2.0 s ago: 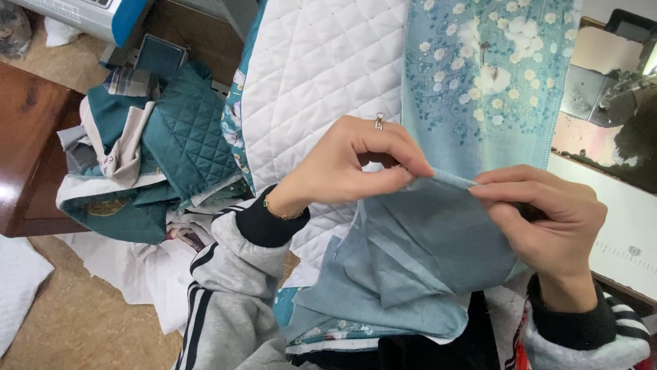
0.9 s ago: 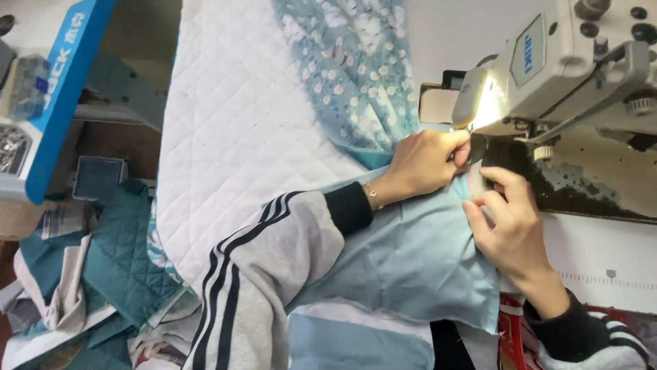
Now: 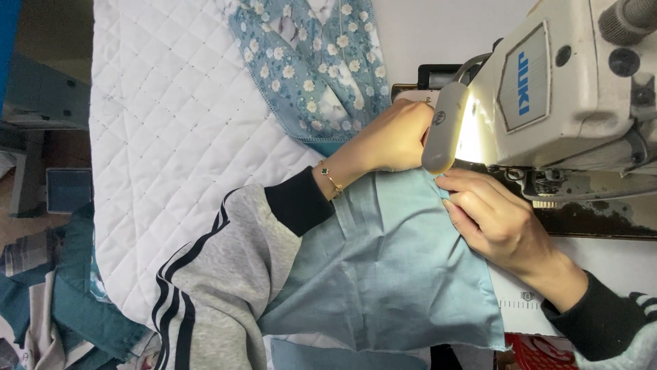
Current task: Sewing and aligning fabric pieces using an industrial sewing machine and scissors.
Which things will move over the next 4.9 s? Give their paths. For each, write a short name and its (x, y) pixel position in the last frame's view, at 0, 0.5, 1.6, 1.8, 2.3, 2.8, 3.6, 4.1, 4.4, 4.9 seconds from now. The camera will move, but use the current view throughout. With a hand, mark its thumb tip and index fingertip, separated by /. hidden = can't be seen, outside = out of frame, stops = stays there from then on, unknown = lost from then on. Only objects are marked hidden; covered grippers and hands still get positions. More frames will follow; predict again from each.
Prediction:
light blue fabric panel with floral print and teal reverse: (395, 247) (397, 247) (362, 229) (361, 229) (353, 211) (361, 178) (370, 223) (376, 217) stops
left hand: (435, 150)/(415, 136) (430, 142)/(415, 137) (295, 264)/(260, 248) (247, 234)/(245, 239) (328, 267)/(333, 258) (278, 163)/(270, 119) (381, 308)/(380, 311) (341, 255)/(354, 259) (467, 327)/(460, 320) (462, 309)/(465, 300)
right hand: (447, 201)/(449, 203) (447, 201)/(452, 202) (438, 268)/(441, 232) (430, 277)/(429, 255) (409, 298)/(393, 247) (371, 230)/(404, 207) (444, 285)/(441, 284) (457, 279)/(453, 284) (466, 292)/(499, 260) (465, 300)/(467, 281)

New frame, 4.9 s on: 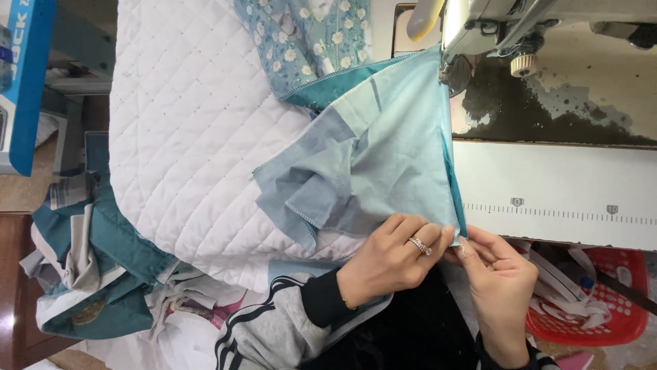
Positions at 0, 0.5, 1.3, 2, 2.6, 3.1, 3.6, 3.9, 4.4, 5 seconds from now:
light blue fabric panel with floral print and teal reverse: (375, 154) (377, 151) (402, 188) (390, 134) (400, 179) (403, 134) (396, 78) (395, 52) (370, 19) (369, 35)
left hand: (446, 237)/(449, 229) (434, 284)/(422, 260) (414, 132)/(410, 146) (436, 190)/(450, 183) (422, 125)/(429, 129) (430, 54)/(433, 41) outside outside (447, 85)/(443, 88) (429, 99)/(415, 113)
right hand: (457, 241)/(462, 226) (458, 228)/(466, 233) (457, 234)/(455, 237) (452, 228)/(452, 221) (442, 230)/(436, 226) (439, 207)/(434, 204) (455, 121)/(438, 121) (452, 117)/(439, 111) (448, 122)/(444, 106) (454, 113)/(459, 104)

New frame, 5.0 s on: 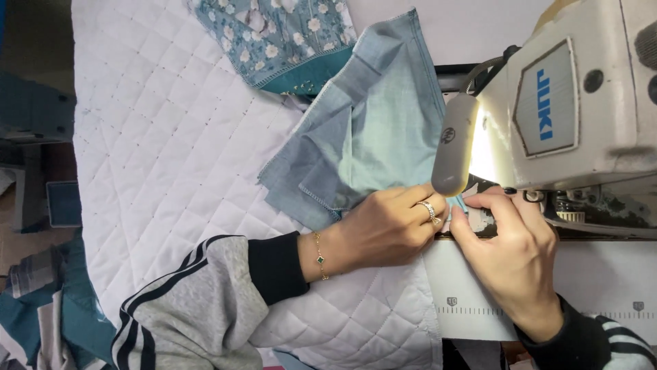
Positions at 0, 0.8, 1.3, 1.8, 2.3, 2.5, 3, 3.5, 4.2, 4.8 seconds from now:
light blue fabric panel with floral print and teal reverse: (364, 128) (367, 130) (371, 122) (361, 105) (355, 108) (336, 132) (310, 318) (330, 301) (390, 244) (389, 248)
white quilted cover with teal floral face: (164, 144) (164, 144) (164, 144) (164, 144) (164, 144) (164, 144) (164, 144) (133, 193) (197, 114) (196, 99)
left hand: (445, 216)/(427, 222) (445, 219)/(437, 218) (451, 222)/(416, 225) (441, 188)/(417, 191) (364, 152)/(365, 158) (268, 134)/(266, 171) outside (366, 185)/(367, 126) (443, 108)/(449, 90) (427, 108)/(447, 90)
right hand: (465, 207)/(470, 201) (462, 221)/(461, 213) (472, 228)/(464, 209) (468, 229)/(465, 205) (447, 285)/(429, 273) (414, 349)/(382, 315) (396, 356)/(414, 326) (398, 349)/(389, 319) (471, 277)/(453, 236) (480, 282)/(464, 236)

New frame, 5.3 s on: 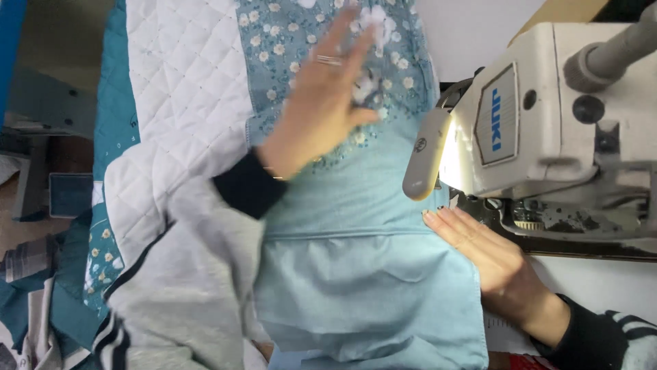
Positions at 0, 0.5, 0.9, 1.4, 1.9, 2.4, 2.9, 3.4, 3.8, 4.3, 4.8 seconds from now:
light blue fabric panel with floral print and teal reverse: (359, 242) (340, 231) (346, 246) (355, 316) (343, 367) (346, 327) (353, 321) (372, 279) (369, 259) (352, 283) (349, 268)
white quilted cover with teal floral face: (190, 113) (184, 121) (209, 168) (171, 290) (176, 325) (179, 315) (183, 321) (191, 195) (192, 165) (182, 186) (192, 144)
left hand: (364, 110)/(350, 39) (98, 48)/(99, 65) (111, 45)/(100, 42) (268, 357)/outside outside outside outside (425, 154)/(410, 114) (427, 115)/(415, 114) (420, 231)/(425, 222) (406, 215)/(424, 206)
right hand: (442, 255)/(433, 223) (443, 261)/(430, 226) outside outside outside outside outside outside outside/(419, 360) outside (437, 233)/(435, 201)

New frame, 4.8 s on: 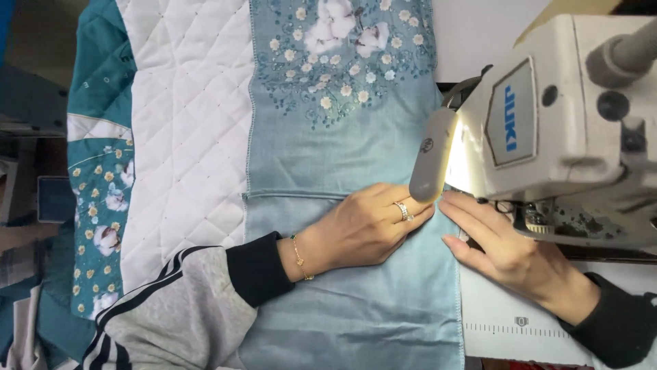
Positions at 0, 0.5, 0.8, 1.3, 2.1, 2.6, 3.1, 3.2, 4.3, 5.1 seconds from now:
light blue fabric panel with floral print and teal reverse: (354, 272) (351, 261) (357, 260) (344, 245) (344, 245) (345, 264) (355, 290) (354, 310) (373, 289) (378, 233)
white quilted cover with teal floral face: (190, 144) (186, 128) (187, 144) (199, 177) (191, 275) (162, 323) (177, 297) (171, 297) (189, 259) (195, 154)
left hand: (414, 217)/(433, 207) (405, 198)/(406, 198) (397, 193)/(413, 179) (83, 214)/(81, 218) (130, 177)/(89, 161) (387, 351)/(374, 354) (322, 362)/(358, 350) outside (420, 206)/(393, 220) (392, 108)/(411, 108)

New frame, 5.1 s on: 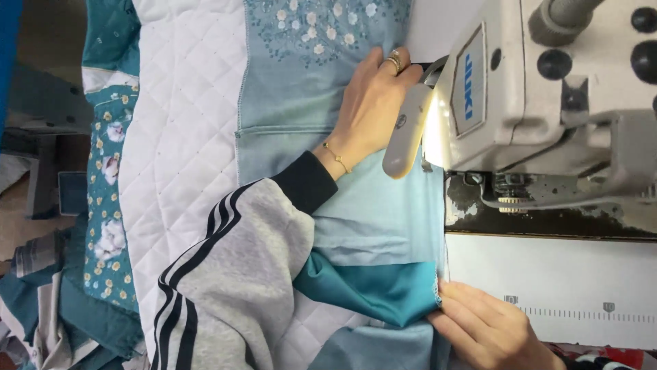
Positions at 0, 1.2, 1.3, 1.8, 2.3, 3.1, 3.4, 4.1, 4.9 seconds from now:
light blue fabric panel with floral print and teal reverse: (370, 211) (320, 134) (335, 115) (335, 129) (341, 121) (336, 112) (319, 172) (315, 210) (320, 222)
white quilted cover with teal floral face: (185, 134) (201, 168) (208, 158) (183, 187) (160, 213) stops
light blue fabric panel with floral print and teal reverse: (380, 349) (399, 285) (374, 288) (371, 308) (341, 332) (342, 335) outside outside outside
left hand: (385, 85)/(405, 84) (87, 139)/(87, 153) (112, 45)/(105, 58) (342, 305)/(295, 259) (317, 211)/(318, 200) (393, 239)/(374, 203) (376, 301)/(362, 267) (209, 305)/(227, 317) outside/(382, 358)
right hand: (443, 319)/(434, 315) (440, 254)/(427, 244) (423, 271)/(415, 249) outside (422, 227)/(454, 198) (422, 223)/(430, 214) (391, 277)/(400, 263) (434, 333)/(444, 330) outside

